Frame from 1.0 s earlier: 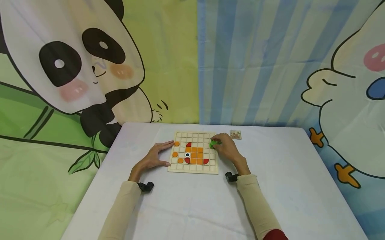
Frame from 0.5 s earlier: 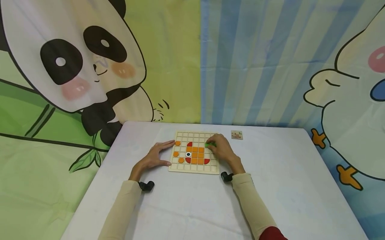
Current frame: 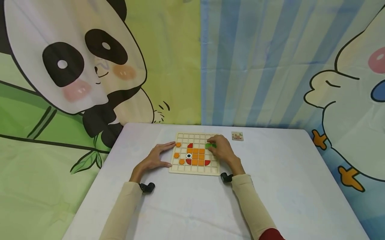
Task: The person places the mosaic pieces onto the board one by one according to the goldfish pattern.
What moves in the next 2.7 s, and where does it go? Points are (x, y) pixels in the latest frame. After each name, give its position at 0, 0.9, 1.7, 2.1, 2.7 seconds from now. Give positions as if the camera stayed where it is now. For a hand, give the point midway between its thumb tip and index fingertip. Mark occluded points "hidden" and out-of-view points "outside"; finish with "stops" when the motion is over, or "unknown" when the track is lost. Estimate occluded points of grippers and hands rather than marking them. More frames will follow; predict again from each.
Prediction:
green square mosaic tile: hidden (222, 142) (216, 140) (210, 140) (209, 141)
right hand: (206, 145) (222, 141) (216, 140) (209, 140) (209, 140)

